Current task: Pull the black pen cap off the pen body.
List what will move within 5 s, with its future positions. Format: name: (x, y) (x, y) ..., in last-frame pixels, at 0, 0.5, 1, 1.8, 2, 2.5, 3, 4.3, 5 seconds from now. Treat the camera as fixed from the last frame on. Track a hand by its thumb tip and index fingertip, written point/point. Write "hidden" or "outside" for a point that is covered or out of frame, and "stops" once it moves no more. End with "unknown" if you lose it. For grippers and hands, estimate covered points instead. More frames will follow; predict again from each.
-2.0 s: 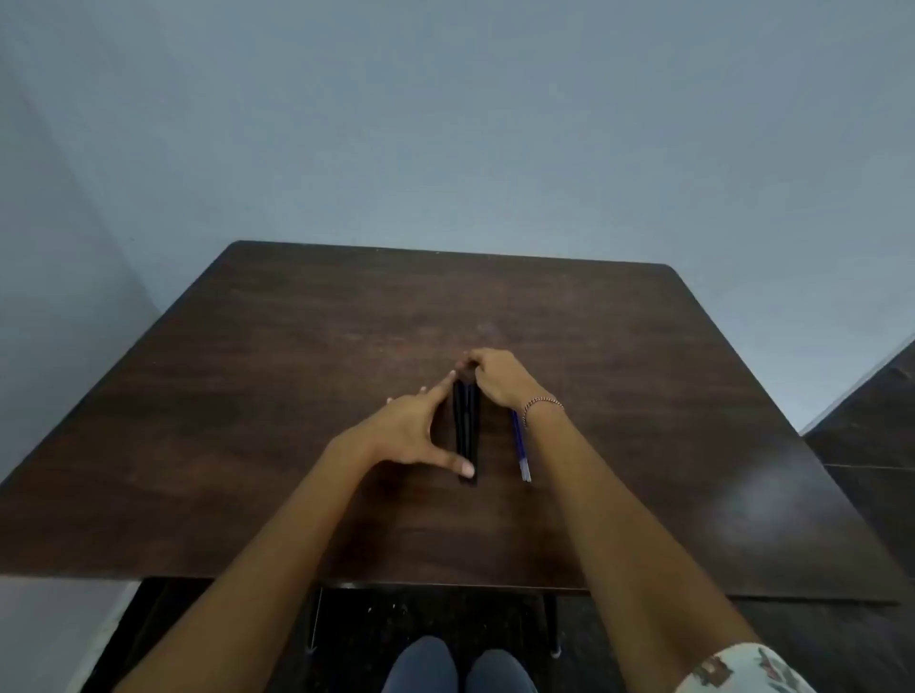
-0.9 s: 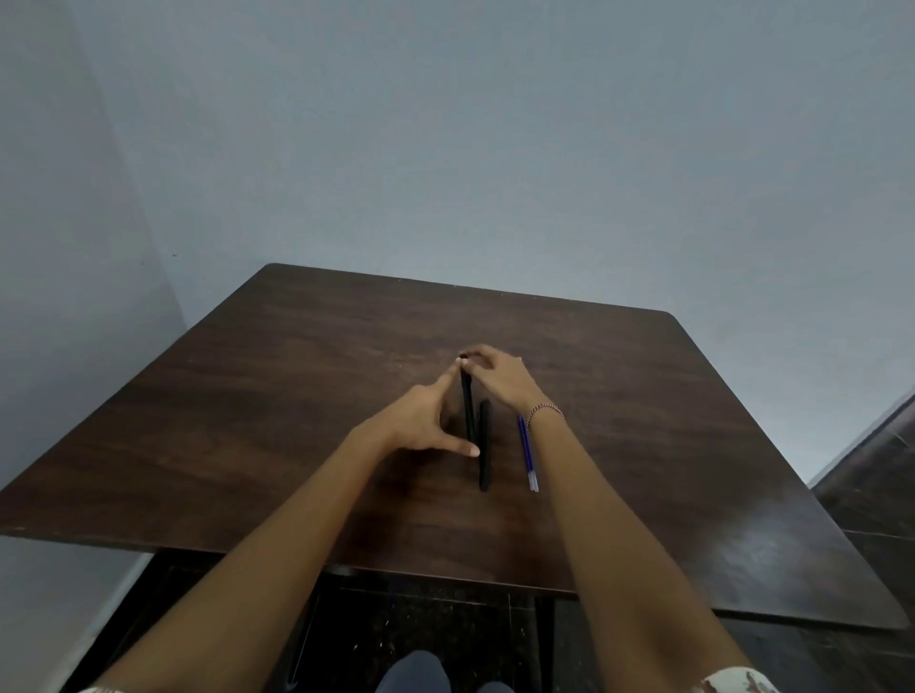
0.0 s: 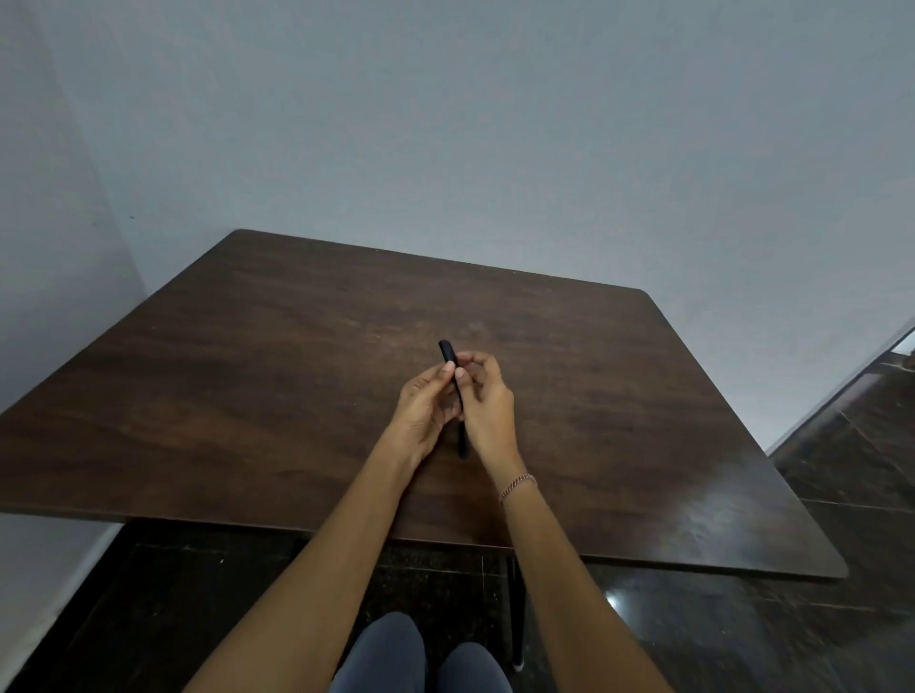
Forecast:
black pen barrel tube: (459, 390) hidden hidden (459, 386) (466, 388) (483, 388) (473, 396) (452, 409) (464, 408)
black pen cap: (448, 351) (413, 356) (416, 351) (414, 352) (400, 349) (431, 369) (427, 373) (431, 400) (431, 400)
blue and black pen tip section: hidden hidden hidden hidden (438, 369) (455, 355) (476, 343) (433, 360) (427, 369)
left hand: (454, 366)/(467, 364) (421, 364)/(438, 363) (426, 359)/(437, 355) (424, 357)/(428, 353) (407, 356)/(407, 349) (431, 377)/(417, 372) (429, 377)/(417, 375) (433, 365)/(429, 345) (434, 363)/(432, 353)
right hand: (460, 371)/(457, 363) (444, 406)/(452, 399) (440, 413)/(442, 400) (472, 407)/(469, 386) (477, 405)/(473, 385) (482, 393)/(482, 369) (470, 390)/(474, 379) (441, 411)/(451, 383) (446, 405)/(448, 380)

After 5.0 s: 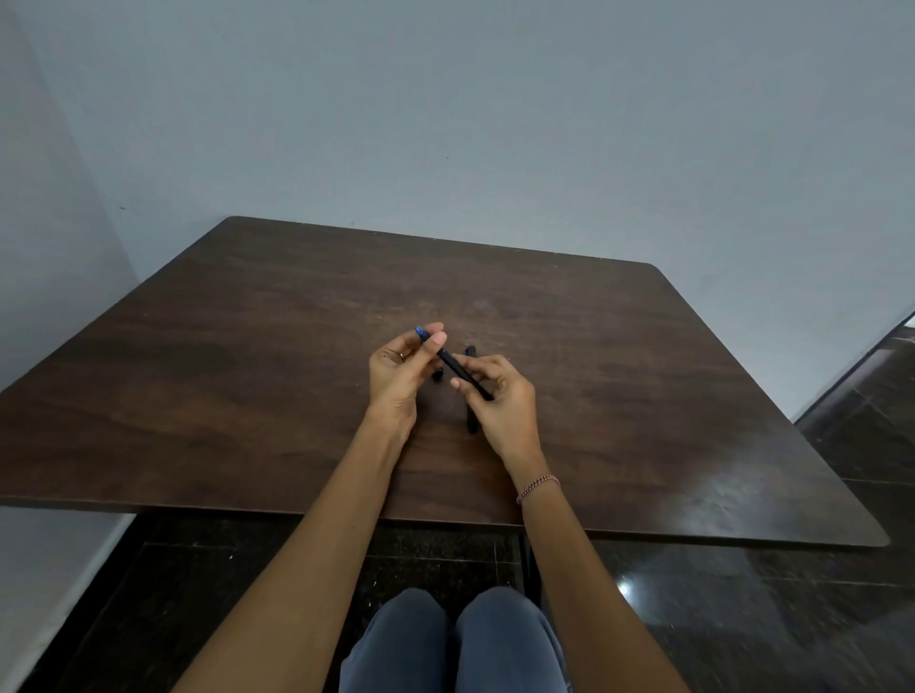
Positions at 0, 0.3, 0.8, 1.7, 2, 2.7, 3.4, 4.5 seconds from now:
black pen barrel tube: (473, 383) (477, 379) (473, 361) (470, 369) (468, 375) (470, 370) (473, 371) (478, 374)
blue and black pen tip section: (432, 343) (439, 335) (451, 331) (444, 336) (437, 342) (443, 334) stops
right hand: (454, 381)/(455, 354) (458, 378)/(459, 350) (472, 363)/(465, 340) (462, 372)/(465, 346) (453, 379)/(458, 351) (459, 376)/(464, 348) stops

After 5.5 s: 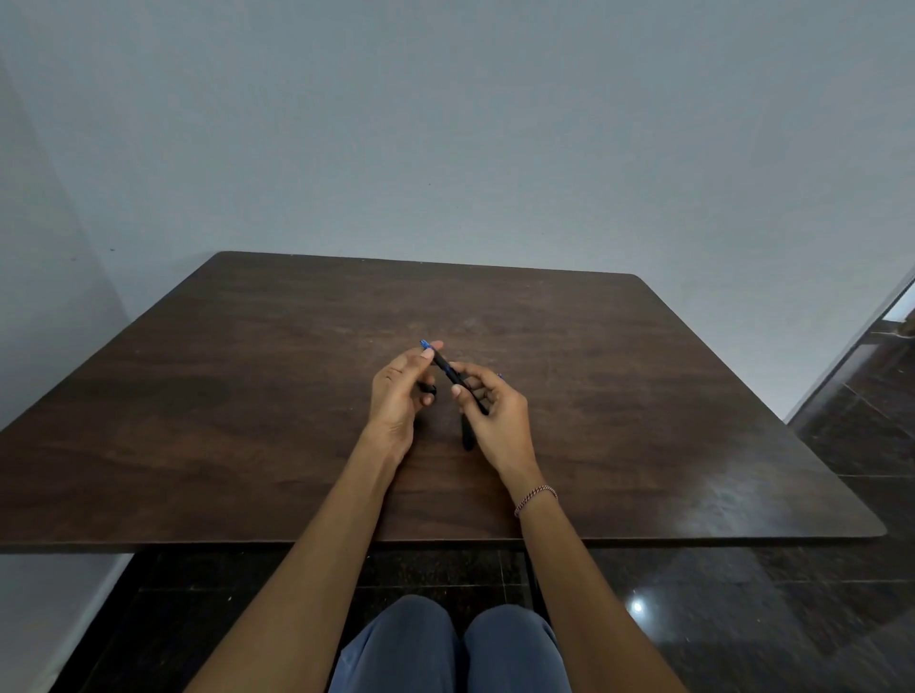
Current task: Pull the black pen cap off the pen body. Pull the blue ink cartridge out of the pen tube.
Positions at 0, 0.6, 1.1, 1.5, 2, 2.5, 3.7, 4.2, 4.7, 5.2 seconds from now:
blue and black pen tip section: (435, 356) (432, 353) (424, 353) (396, 344) (381, 360) (398, 385) hidden hidden hidden (401, 391)
thin dark ink cartridge: hidden hidden hidden (436, 361) (446, 355) (450, 353) (443, 358) (432, 361) (410, 356) (393, 358)
left hand: (433, 358)/(440, 350) (431, 358)/(442, 351) (427, 354)/(424, 354) (399, 345)/(399, 348) (382, 364)/(377, 360) (396, 383)/(386, 370) (445, 369)/(445, 365) (428, 360)/(428, 360) (398, 345)/(395, 347) (368, 345)/(365, 349)

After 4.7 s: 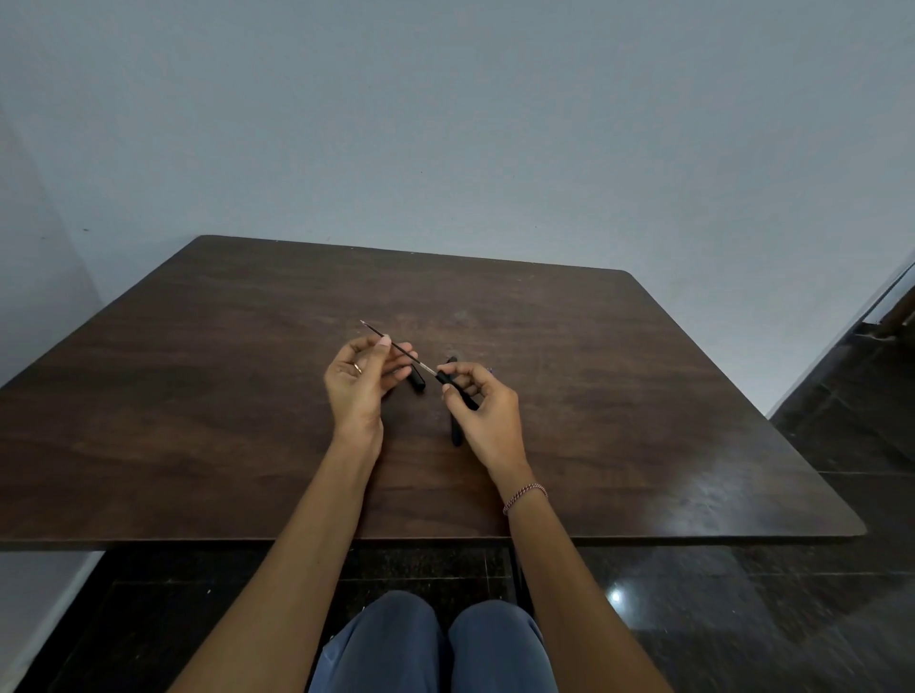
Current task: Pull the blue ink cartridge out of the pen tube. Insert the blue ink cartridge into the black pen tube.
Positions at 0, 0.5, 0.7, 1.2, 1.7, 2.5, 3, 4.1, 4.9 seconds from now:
black pen barrel tube: (457, 390) (457, 390) (459, 387) (462, 385) (461, 384) (462, 362) (442, 364) (434, 364) (433, 363)
thin dark ink cartridge: (399, 349) (381, 350) (376, 353) (342, 383) (332, 403) stops
left hand: (387, 337)/(383, 339) (355, 336)/(352, 340) (353, 337)/(350, 340) (340, 353)/(337, 356) (341, 374)/(333, 372) (441, 367)/(439, 348) (442, 371)/(438, 342) (436, 370)/(429, 352) (436, 369)/(427, 352)
right hand: (446, 389)/(440, 370) (446, 387)/(440, 370) (448, 385)/(443, 367) (453, 382)/(447, 364) (453, 380)/(448, 361) (457, 367)/(466, 341) (486, 338)/(498, 313) (497, 390)/(512, 384) (511, 388)/(514, 386)

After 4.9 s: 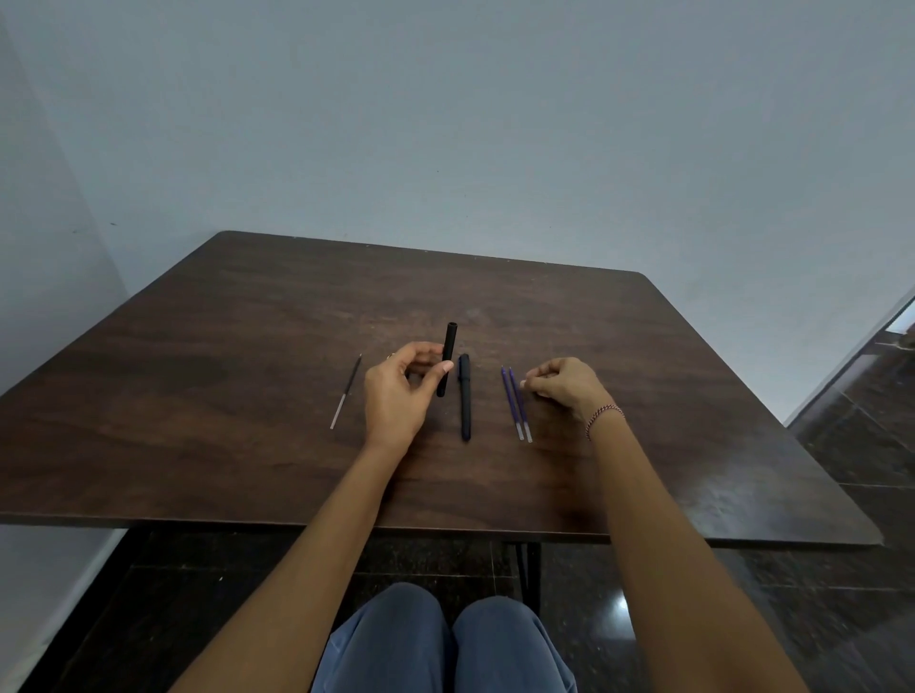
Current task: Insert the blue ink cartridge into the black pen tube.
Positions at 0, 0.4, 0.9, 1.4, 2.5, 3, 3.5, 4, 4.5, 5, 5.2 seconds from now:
black pen barrel tube: (446, 359) (446, 359) (446, 357) (447, 358) (453, 359) (453, 354) (452, 355) (379, 338) (378, 341) (373, 339) (370, 339)
blue and black pen tip section: (402, 378) (402, 378) (402, 378) (402, 378) (402, 378) (402, 378) (402, 378) (402, 378) (398, 367) (394, 356) (402, 361)
blue ink cartridge: (520, 404) (544, 405) (538, 405) (527, 348) (488, 276) (468, 298) (466, 311) (374, 289) (382, 290) (371, 286) (368, 285)
left hand: (449, 364)/(440, 348) (448, 364)/(441, 347) (449, 361)/(440, 346) (449, 364)/(443, 349) (453, 369)/(449, 354) (453, 366)/(449, 351) (452, 367)/(448, 351) (387, 344)/(378, 337) (384, 345)/(375, 336) (378, 343)/(370, 334) (377, 342)/(369, 335)
right hand: (522, 385)/(526, 384) (524, 382)/(525, 383) (525, 392)/(548, 394) (539, 357)/(544, 365) (496, 269)/(498, 274) (467, 309)/(472, 314) (464, 308)/(465, 311) (436, 326)/(442, 328) (392, 352)/(419, 359) (393, 350)/(410, 348) (409, 335)/(424, 330)

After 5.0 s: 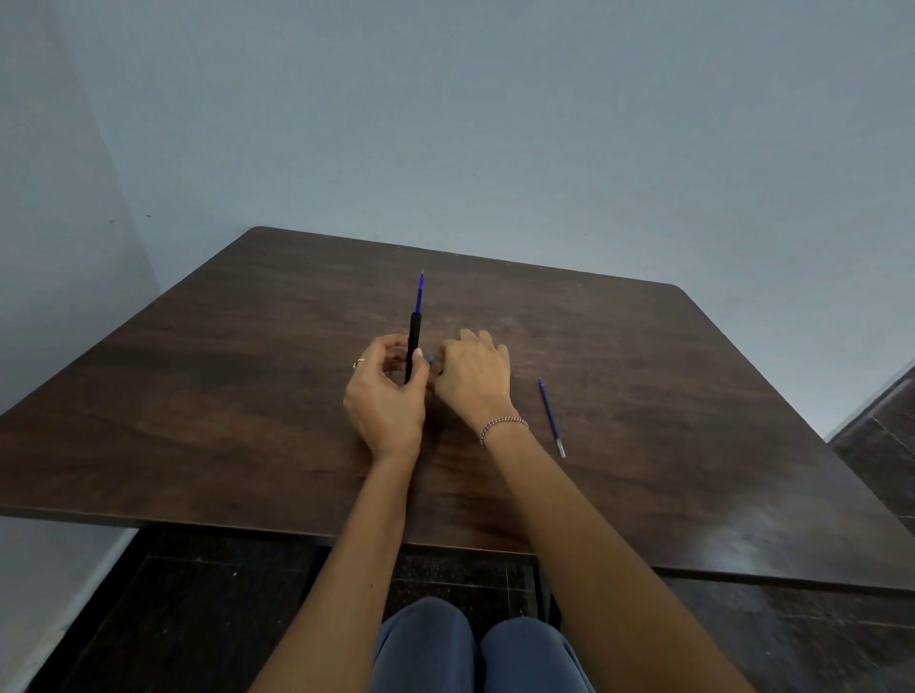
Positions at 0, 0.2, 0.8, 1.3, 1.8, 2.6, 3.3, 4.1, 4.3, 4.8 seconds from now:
black pen barrel tube: (413, 346) (411, 346) (415, 348) (463, 357) (474, 367) (485, 385) (492, 386) (499, 390) (504, 391) (505, 395)
blue and black pen tip section: (433, 364) (442, 370) (437, 360) (551, 325) (553, 324) (592, 367) (602, 367) (590, 372) (569, 379) (569, 381)
blue ink cartridge: (419, 293) (416, 292) (420, 293) (476, 310) (501, 323) (531, 358) (539, 371) (543, 377) hidden hidden
left hand: (419, 351)/(411, 341) (417, 350)/(410, 342) (420, 353)/(413, 345) (467, 371)/(458, 360) (477, 379)/(474, 367) (484, 393)/(488, 379) (484, 394)/(490, 381) (492, 397)/(499, 383) (497, 400)/(504, 385) (499, 402)/(506, 387)
right hand: (429, 357)/(446, 356) (445, 342)/(460, 338) (431, 347)/(458, 347) (536, 321)/(548, 315) (548, 331)/(547, 315) (586, 365)/(575, 356) (594, 364)/(584, 357) (579, 363)/(572, 369) (557, 369)/(555, 379) (552, 370)/(552, 381)

